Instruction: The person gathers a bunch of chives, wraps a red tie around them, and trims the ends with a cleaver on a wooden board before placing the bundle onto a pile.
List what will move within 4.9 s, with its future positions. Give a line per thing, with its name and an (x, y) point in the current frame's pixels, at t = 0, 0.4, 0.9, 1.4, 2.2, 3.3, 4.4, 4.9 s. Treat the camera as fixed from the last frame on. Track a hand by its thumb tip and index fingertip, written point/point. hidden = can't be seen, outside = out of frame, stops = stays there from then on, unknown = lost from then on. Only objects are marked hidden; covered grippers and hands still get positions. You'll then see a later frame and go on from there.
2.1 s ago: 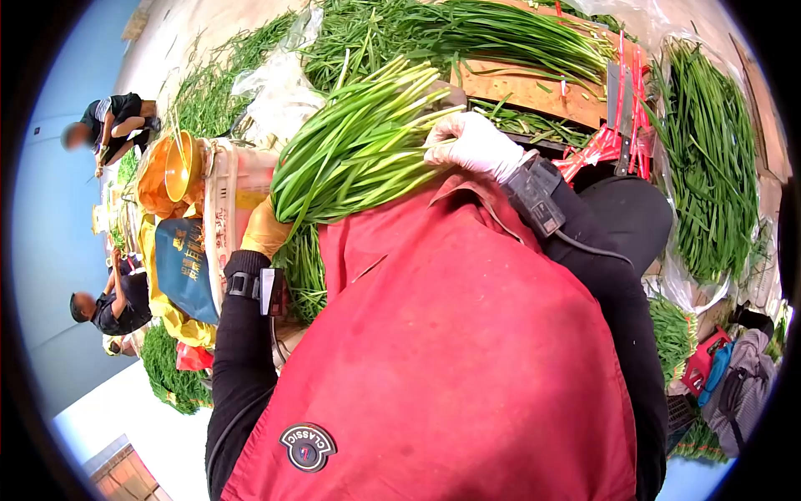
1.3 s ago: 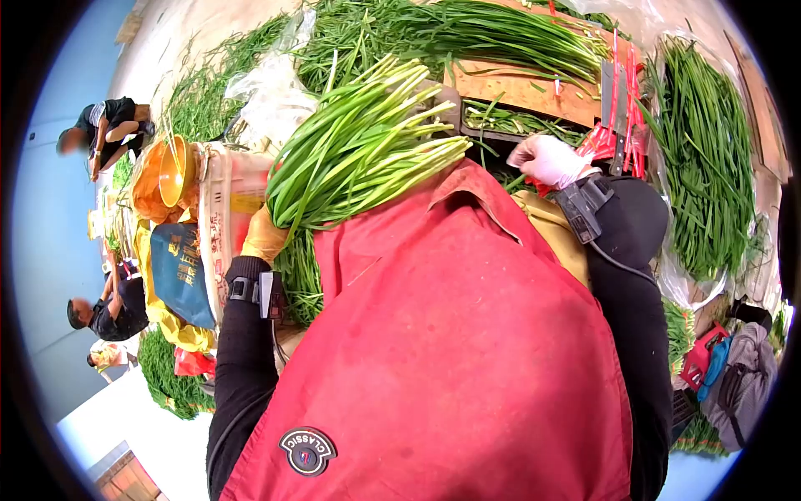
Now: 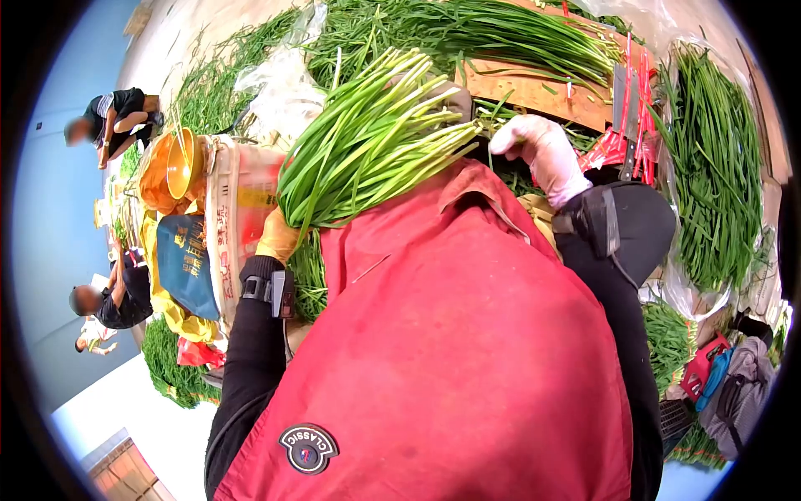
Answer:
bunch of green chives: (363, 144) (362, 144) (363, 146) (356, 151) (346, 160) (344, 152) (338, 158) (323, 155)
left hand: (310, 220)/(307, 202) (313, 223)/(308, 201) (307, 218)/(307, 201) (292, 209)/(289, 188) (287, 210)/(283, 191) (278, 204)/(280, 186) (251, 203)/(252, 179) (223, 177)/(228, 156)
right hand: (512, 129)/(501, 138) (439, 175)/(452, 173) (472, 152)/(475, 152) (468, 137)/(454, 118) (501, 173)/(503, 176) (406, 100)/(404, 106) (443, 97)/(456, 98) (453, 133)/(453, 147)

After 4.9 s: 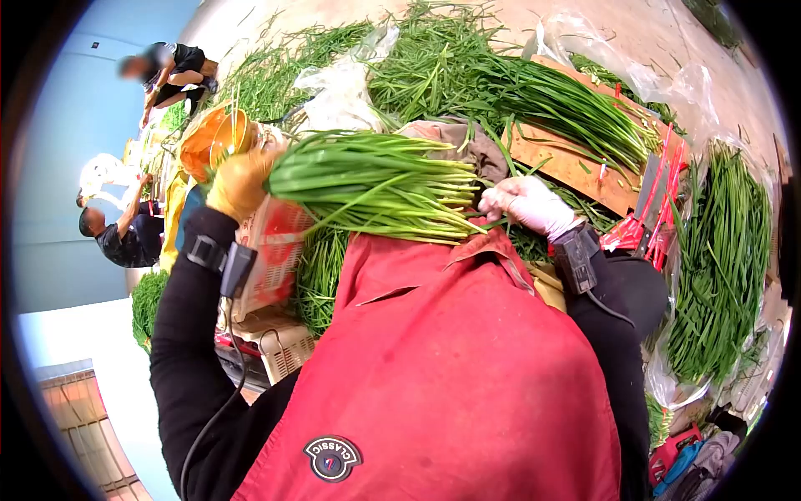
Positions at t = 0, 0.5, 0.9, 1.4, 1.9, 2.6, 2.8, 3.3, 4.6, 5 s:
bunch of green chives: (369, 183) (364, 72) (410, 245) (398, 235) (409, 218) (361, 248) (334, 265) (392, 240) (361, 226) (363, 220)
gray-brown cloth: (457, 144) (457, 144) (457, 144) (457, 144) (457, 144) (457, 144) (457, 144) (457, 144) (425, 143) (366, 118)
left hand: (274, 175)/(284, 158) (215, 42)/outside (337, 320)/(372, 284) (321, 173)/(327, 166) (415, 171)/(420, 162) (351, 159)/(387, 181) (324, 214)/(364, 199) (352, 268)/(408, 243) (342, 273)/(362, 244) (341, 264)/(371, 246)
right hand: (488, 195)/(484, 207) (504, 209)/(445, 196) (508, 192)/(465, 182) (474, 157)/(459, 159) (476, 144)/(461, 139) (400, 121)/(391, 85) (362, 150)/(360, 113) (436, 147)/(413, 147) (493, 117)/(488, 115) (396, 105)/(395, 111)

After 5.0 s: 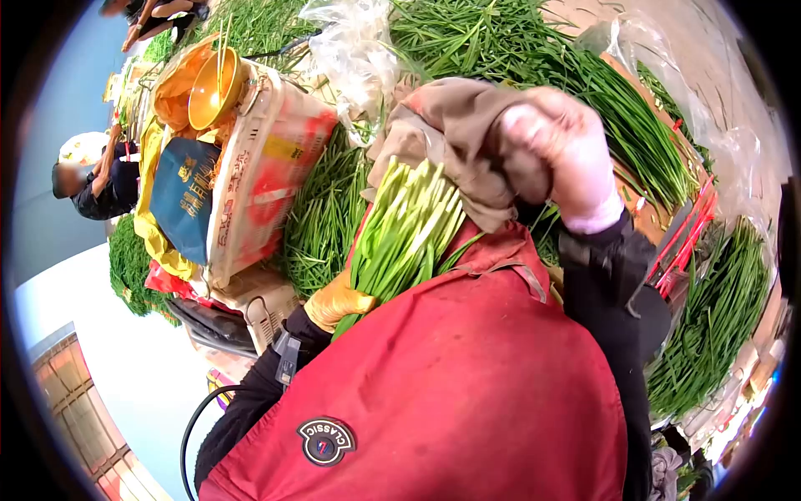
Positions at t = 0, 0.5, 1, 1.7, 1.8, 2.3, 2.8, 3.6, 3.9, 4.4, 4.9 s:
bunch of green chives: (398, 238) (407, 243) (405, 257) (394, 253) (399, 248) (391, 255) (399, 253) (391, 262) (399, 259) (396, 264) (410, 261)
gray-brown cloth: (457, 138) (445, 129) (450, 149) (448, 166) (453, 149) (451, 178) (438, 169) (462, 228) stops
left hand: (373, 305)/(402, 264) (392, 312)/(409, 268) (397, 308)/(411, 269) (380, 300)/(396, 270) (379, 300)/(394, 270) (384, 298)/(401, 273) (378, 309)/(393, 284) (378, 310)/(386, 258) (375, 309)/(390, 267) (379, 321)/(399, 271) (385, 326)/(404, 281)
right hand: (505, 127)/(495, 130) (432, 168)/(428, 155) (416, 207)/(413, 197) (428, 235)/(422, 223) (441, 192)/(436, 183) (423, 243)/(422, 234) (483, 202)/(482, 189) (427, 260)/(442, 267) (454, 235)/(455, 241) (443, 238)/(448, 244) (533, 167)/(530, 154)

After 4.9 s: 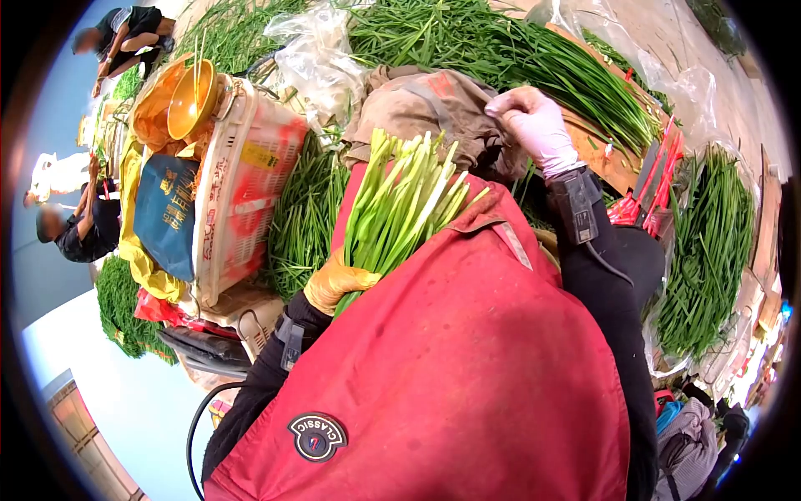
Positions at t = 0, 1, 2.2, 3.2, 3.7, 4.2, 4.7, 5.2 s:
bunch of green chives: (394, 215) (391, 219) (395, 214) (411, 220) (413, 219) (413, 225) (406, 218) (390, 223)
left hand: (378, 283)/(391, 240) (371, 279)/(389, 247) (378, 272)/(396, 239) (395, 278)/(405, 240) (391, 278)/(403, 239) (393, 280)/(405, 239) (382, 279)/(395, 241) (347, 233)/(383, 222)
right hand: (494, 112)/(489, 103) (440, 173)/(419, 161) (439, 182)/(434, 174) (487, 117)/(479, 112) (457, 139)/(451, 138) (450, 179)/(441, 170) (490, 120)/(481, 127) (448, 107)/(421, 109)

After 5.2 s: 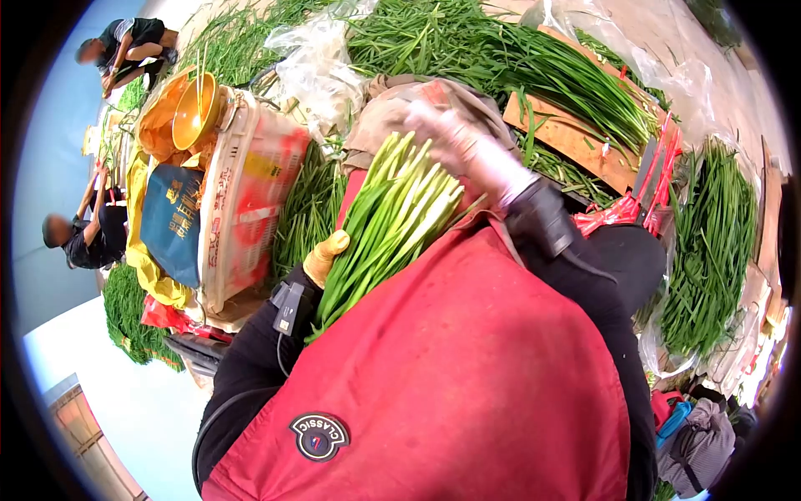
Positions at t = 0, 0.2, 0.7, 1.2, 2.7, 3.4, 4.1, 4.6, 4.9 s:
bunch of green chives: (386, 228) (377, 222) (382, 212) (373, 215) (392, 208) (408, 213) (406, 210) (407, 215) (431, 231)
left hand: (344, 238)/(380, 227) (335, 235)/(371, 217) (345, 224)/(380, 206) (330, 217)/(371, 199) (375, 174)/(395, 161) (413, 165)/(416, 137) (415, 163)/(420, 169) (408, 141)/(418, 144) (509, 159)/(517, 132)
right hand: (433, 112)/(411, 116) (493, 120)/(466, 124) (444, 143)/(439, 167) (480, 171)/(470, 161) (450, 153)/(441, 127) (453, 139)/(437, 111) (457, 141)/(439, 113) (452, 143)/(436, 121) (471, 148)/(454, 136)

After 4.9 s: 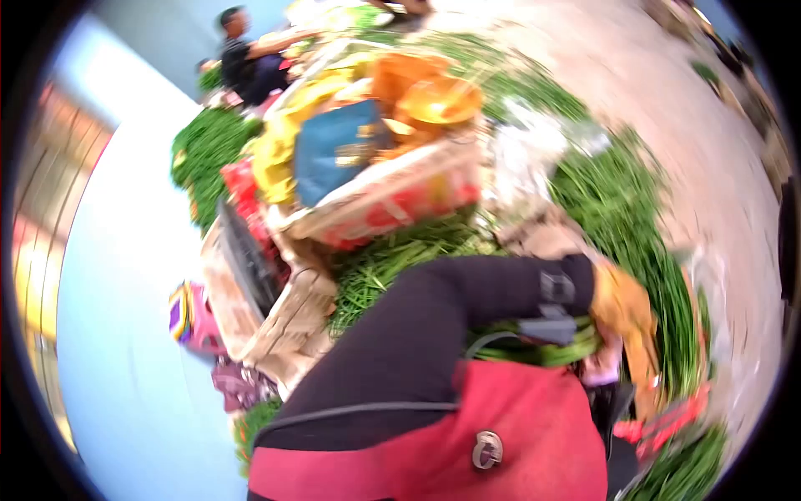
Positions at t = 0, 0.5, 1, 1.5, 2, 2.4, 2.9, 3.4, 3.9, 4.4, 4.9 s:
bunch of green chives: (532, 348) (537, 340) (547, 354) (623, 377) (664, 338) (680, 381) (677, 408) (682, 360) (636, 253) (617, 252) (599, 249)
left hand: (629, 346)/(638, 334) (618, 342)/(616, 327) (583, 389)/(662, 360) (521, 329)/(565, 329) (499, 259)/(524, 241) (652, 387)/(708, 304) (699, 406)/(765, 338) (714, 263)/(723, 228) (616, 143)/(615, 137) (566, 145)/(573, 146) (550, 151)/(559, 153)
right hand: (601, 320)/(597, 304) (608, 317)/(603, 300) (665, 333)/(664, 310) (712, 417)/(726, 386) unknown

